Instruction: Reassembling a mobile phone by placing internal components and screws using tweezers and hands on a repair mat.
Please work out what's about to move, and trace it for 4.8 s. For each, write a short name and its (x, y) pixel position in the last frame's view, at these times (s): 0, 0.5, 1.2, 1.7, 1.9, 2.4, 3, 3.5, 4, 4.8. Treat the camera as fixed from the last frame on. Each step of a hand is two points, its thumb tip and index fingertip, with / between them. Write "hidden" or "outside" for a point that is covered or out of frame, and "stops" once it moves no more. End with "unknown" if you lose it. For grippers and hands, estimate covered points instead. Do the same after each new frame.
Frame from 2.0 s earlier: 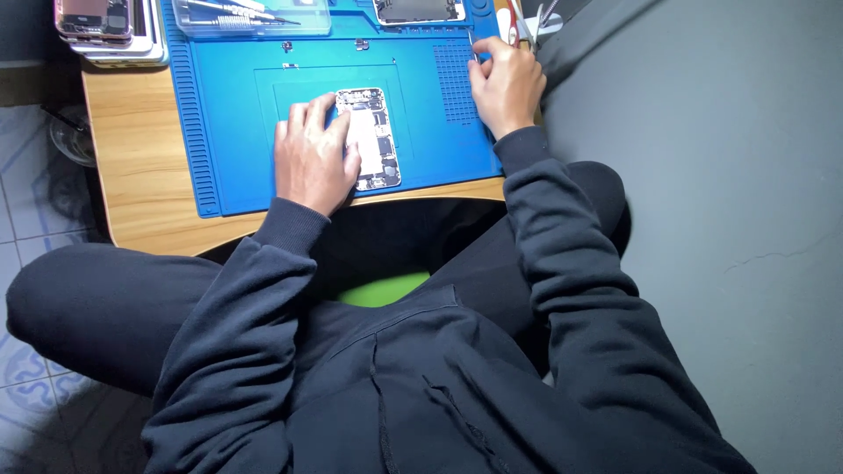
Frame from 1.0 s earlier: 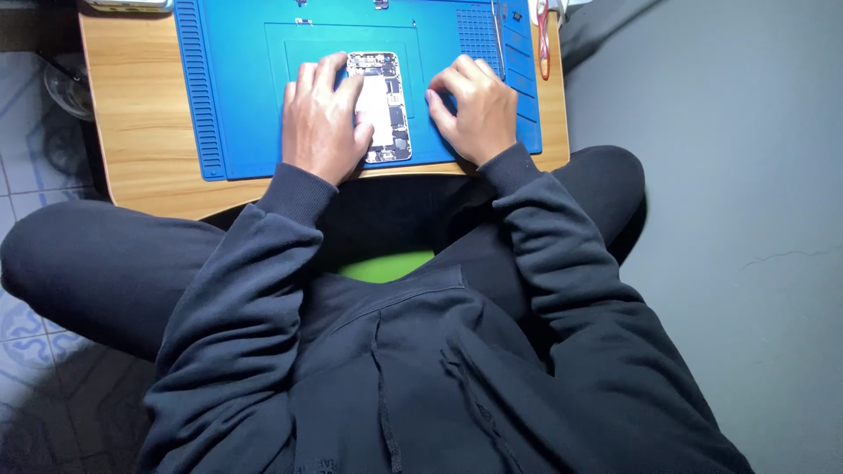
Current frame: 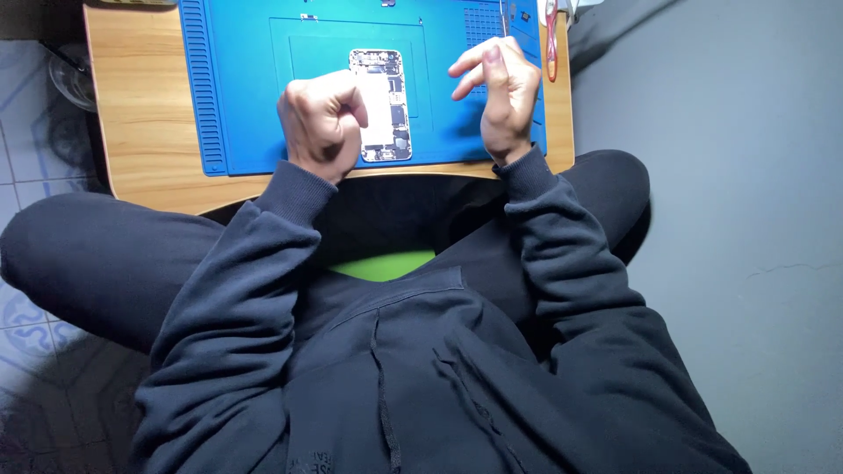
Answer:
left hand: (343, 121)/(356, 131) (470, 123)/(481, 163) (434, 64)/(428, 54) (417, 63)/(417, 15) (412, 66)/(423, 39) (373, 55)/outside (355, 46)/(397, 104) (442, 85)/(434, 86) (438, 101)/(434, 129) (436, 101)/(441, 81)
right hand: (497, 49)/(456, 99) outside/(363, 102) (422, 68)/(384, 36) (400, 67)/(384, 61) (380, 59)/(379, 51) (370, 78)/(392, 105) (376, 75)/(345, 80) (536, 26)/(403, 20) (523, 16)/(422, 24) (413, 116)/(418, 87)

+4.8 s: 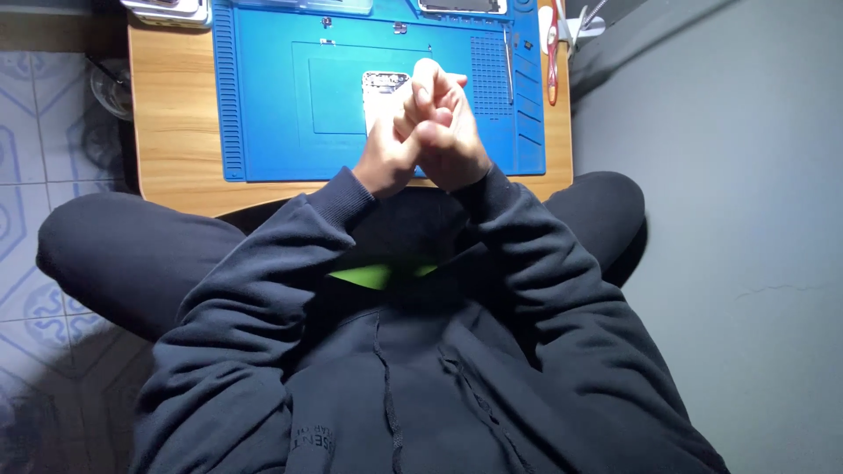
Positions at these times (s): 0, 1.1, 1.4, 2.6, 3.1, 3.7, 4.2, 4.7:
left hand: (442, 119)/(447, 101) (426, 96)/(438, 85) (442, 104)/(445, 71) (350, 117)/(369, 129) (360, 96)/(373, 103) (406, 133)/(386, 108) (400, 133)/(386, 109) (398, 133)/(385, 110)
right hand: (419, 131)/(426, 106) (402, 108)/(427, 104) (396, 76)/(423, 39) outside unknown

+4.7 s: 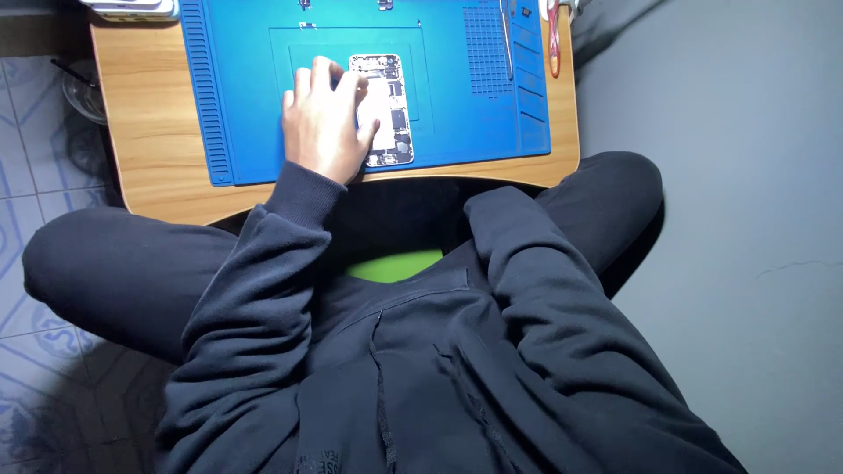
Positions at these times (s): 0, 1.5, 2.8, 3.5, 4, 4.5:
blue precision screwdriver: hidden hidden (424, 45) (412, 35) (364, 33) (363, 38)
left hand: (376, 119)/(359, 96) (379, 119)/(358, 89) (382, 124)/(359, 78) (387, 128)/(359, 70) stops
right hand: (435, 237)/(441, 235) outside (419, 54)/(428, 25) (401, 48)/(420, 11) (359, 49)/(371, 8) (360, 52)/(368, 12)

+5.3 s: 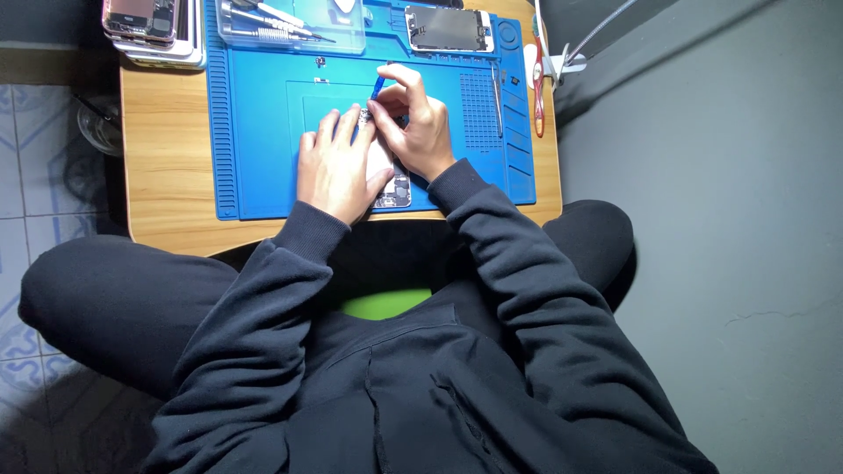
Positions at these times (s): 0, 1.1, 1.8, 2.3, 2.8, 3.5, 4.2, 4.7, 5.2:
right hand: (370, 104)/(381, 72) (370, 103)/(382, 74) (370, 91)/(374, 81) (376, 88)/(372, 76) (371, 92)/(368, 75) (371, 96)/(367, 77) (374, 97)/(370, 67) (385, 88)/(395, 56) (380, 91)/(385, 66)

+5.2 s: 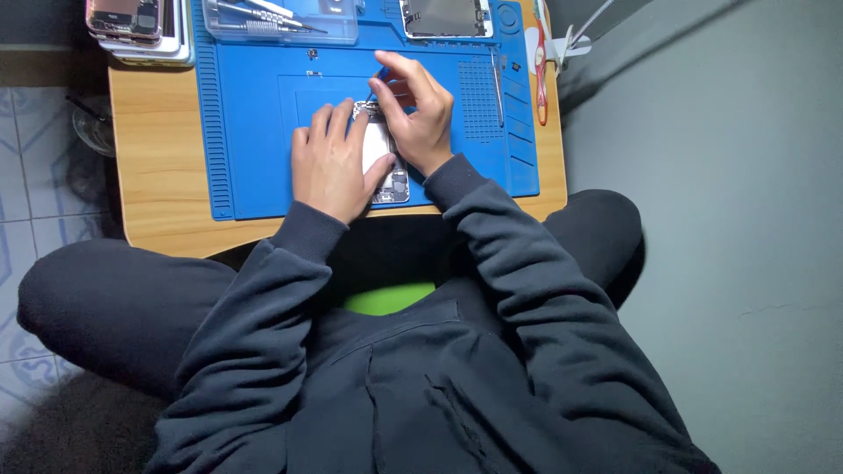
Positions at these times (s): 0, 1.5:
blue precision screwdriver: (378, 80) (402, 89)
left hand: (392, 153)/(363, 111) (373, 117)/(371, 115)
right hand: (374, 82)/(377, 56) (402, 82)/(419, 57)

